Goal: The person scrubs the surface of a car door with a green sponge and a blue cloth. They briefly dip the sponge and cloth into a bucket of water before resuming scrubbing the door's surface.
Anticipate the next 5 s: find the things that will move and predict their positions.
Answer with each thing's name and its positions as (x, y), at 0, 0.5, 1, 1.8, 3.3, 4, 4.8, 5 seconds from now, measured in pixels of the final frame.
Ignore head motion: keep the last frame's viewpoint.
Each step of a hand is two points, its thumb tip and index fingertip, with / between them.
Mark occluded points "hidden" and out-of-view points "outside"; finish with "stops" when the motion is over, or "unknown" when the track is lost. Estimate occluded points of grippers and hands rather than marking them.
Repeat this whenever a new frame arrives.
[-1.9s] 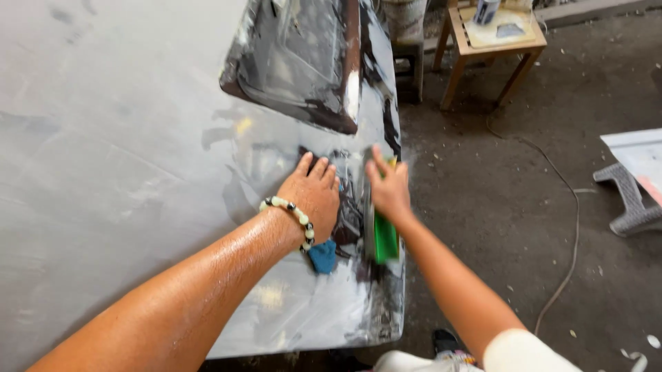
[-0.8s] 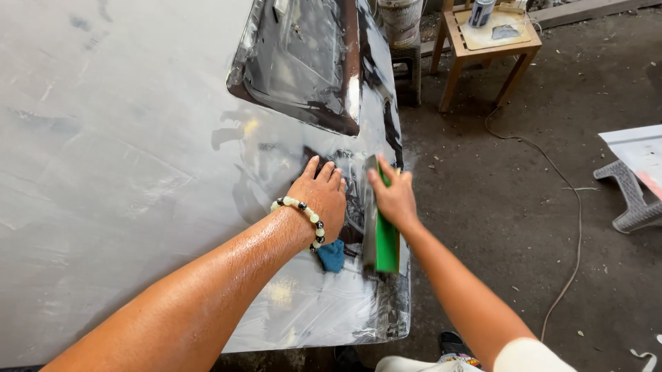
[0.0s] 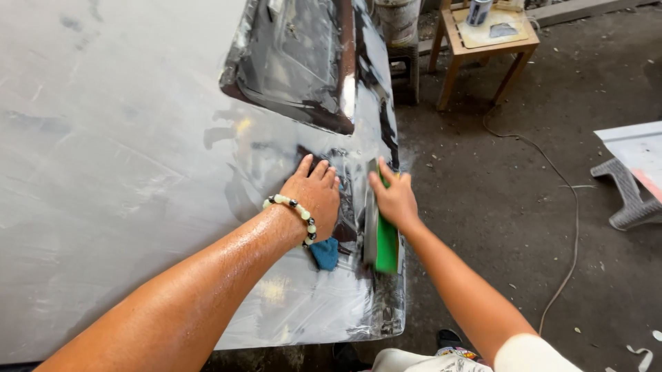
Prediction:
green sanding sponge block: (384, 221) (386, 222) (375, 249) (378, 228) (375, 226) (370, 225) (366, 210) (374, 178)
right hand: (371, 178)/(380, 162) (372, 172)/(383, 156) (362, 190)/(371, 169) (360, 178)/(368, 158) (356, 182)/(364, 164) (355, 171)/(364, 154) (356, 157)/(364, 143) (360, 142)/(368, 128)

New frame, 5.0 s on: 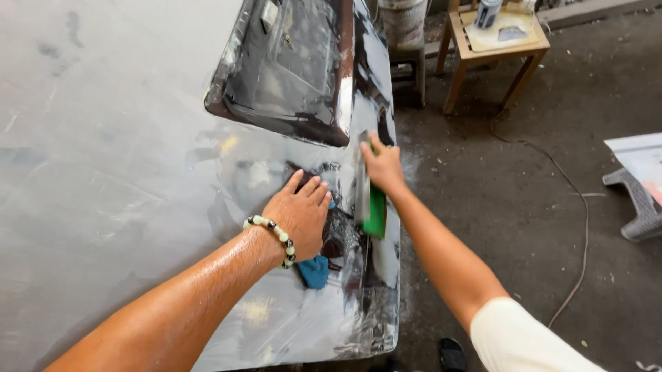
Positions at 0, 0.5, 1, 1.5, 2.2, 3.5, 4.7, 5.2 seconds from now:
green sanding sponge block: (372, 192) (367, 203) (380, 199) (373, 232) (380, 213) (380, 220) (388, 220) (394, 203)
blue cloth: (313, 269) (311, 267) (315, 254) (331, 240) (332, 249) (336, 205) (340, 198) (340, 199)
left hand: (317, 238)/(328, 196) (312, 238)/(340, 210) (321, 216)/(322, 188) (331, 206)/(329, 180) (351, 240)/(334, 181) (332, 197)/(329, 186) (335, 191)/(330, 180) (338, 192)/(332, 180)
right hand: (359, 156)/(368, 141) (357, 163)/(369, 150) (369, 157)/(377, 147) (355, 192)/(361, 171) (366, 175)/(372, 161) (367, 183)/(374, 165) (373, 187)/(379, 169) (381, 167)/(386, 154)

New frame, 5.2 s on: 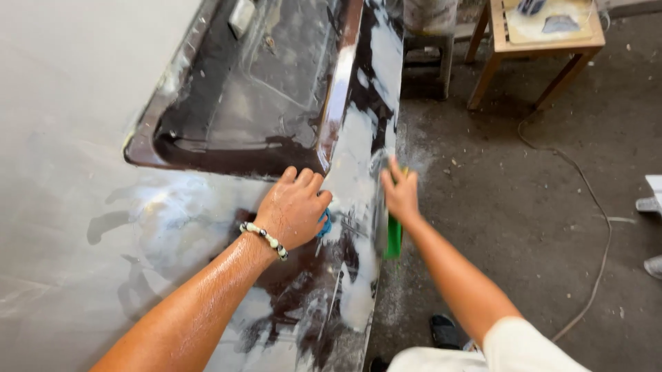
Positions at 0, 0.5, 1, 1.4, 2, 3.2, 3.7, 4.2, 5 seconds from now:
green sanding sponge block: (392, 215) (394, 207) (375, 229) (376, 222) (368, 208) (353, 222) (368, 215) (364, 307) (380, 265)
blue cloth: (325, 224) (326, 227) (325, 223) (326, 224) (329, 222) (272, 259) (280, 267) (298, 280) (319, 306)
left hand: (322, 216)/(317, 202) (323, 218)/(316, 203) (321, 218)/(316, 201) (323, 216)/(317, 201) (323, 210)/(321, 197) (268, 259)/(262, 230) (273, 259)/(269, 228) (294, 261)/(299, 254) (311, 303)/(313, 294)
right hand: (382, 174)/(391, 159) (386, 166)/(397, 150) (360, 191)/(370, 168) (358, 184)/(368, 161) (351, 160)/(361, 139) (330, 178)/(337, 153) (332, 167)/(341, 144) (343, 268)/(352, 237) (365, 232)/(371, 209)

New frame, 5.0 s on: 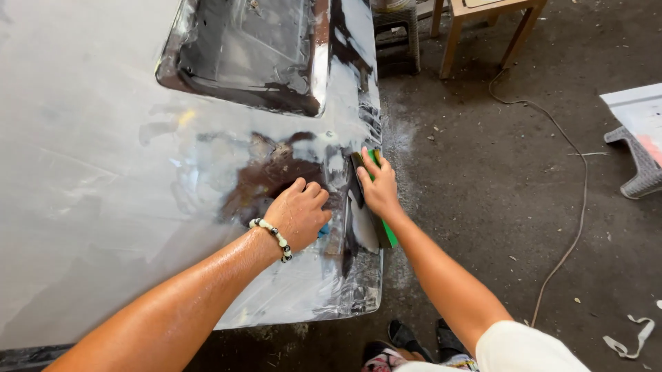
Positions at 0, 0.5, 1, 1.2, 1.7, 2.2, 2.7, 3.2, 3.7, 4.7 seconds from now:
green sanding sponge block: (374, 200) (378, 200) (377, 234) (377, 183) (380, 197) (375, 241) (380, 253) (380, 237) (381, 201) (399, 196)
left hand: (316, 226)/(317, 220) (327, 223)/(323, 218) (329, 220)/(326, 214) (329, 223)/(329, 217) (327, 222)/(326, 217) (336, 212)/(337, 204) (339, 216)/(339, 209) (338, 218)/(338, 212) stops
right hand: (358, 172)/(361, 151) (365, 166)/(370, 144) (358, 197)/(362, 174) (362, 148)/(366, 128) (363, 166)/(367, 145) (359, 214)/(362, 190) (365, 223)/(367, 199) (363, 207)/(366, 183) (365, 170)/(369, 150) (383, 163)/(389, 144)

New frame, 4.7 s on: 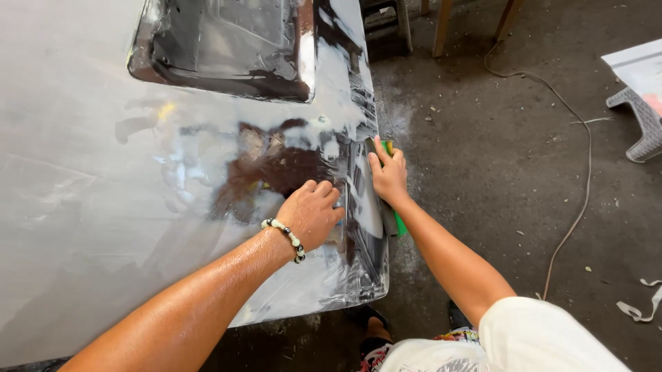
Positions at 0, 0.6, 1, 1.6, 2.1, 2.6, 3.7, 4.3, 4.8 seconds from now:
green sanding sponge block: (388, 190) (390, 243) (390, 246) (388, 239) (389, 230) (382, 210) (367, 220) (370, 186) (372, 207)
right hand: (370, 157)/(375, 138) (374, 210)/(377, 188) (373, 218)/(376, 194) (371, 208)/(375, 187) (373, 198)/(377, 177) (363, 176)/(367, 156) (347, 191)/(350, 166) (353, 151)/(357, 131) (355, 172)/(359, 149)

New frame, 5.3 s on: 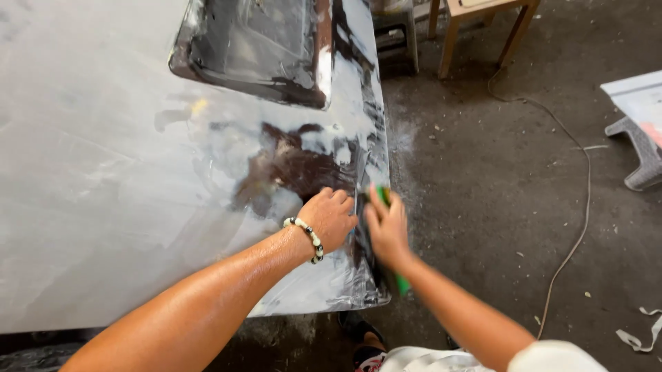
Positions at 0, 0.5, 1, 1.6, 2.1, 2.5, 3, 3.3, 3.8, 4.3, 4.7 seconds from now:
green sanding sponge block: (385, 240) (386, 250) (391, 260) (397, 215) (395, 224) (383, 201) (376, 213) (369, 182) (373, 192) (383, 234) (397, 240)
blue cloth: hidden (350, 235) (349, 234) (348, 233) (349, 233) (349, 234) (350, 235) (349, 235) (347, 233) (355, 194) hidden
left hand: (343, 228)/(345, 221) (341, 230)/(343, 222) (341, 229)/(342, 223) (340, 229)/(341, 223) (342, 227)/(343, 220) (342, 228)/(343, 222) (341, 231)/(344, 226) (339, 231)/(342, 223) (339, 233)/(338, 225) (351, 194)/(350, 170) (347, 250)/(342, 238)
right hand: (368, 210)/(372, 186) (367, 220)/(371, 198) (373, 226)/(376, 204) (380, 184)/(384, 167) (378, 190)/(384, 171) (365, 171)/(369, 151) (354, 183)/(355, 159) (350, 153)/(352, 134) (350, 162)/(353, 141) (363, 204)/(366, 183) (391, 203)/(392, 187)

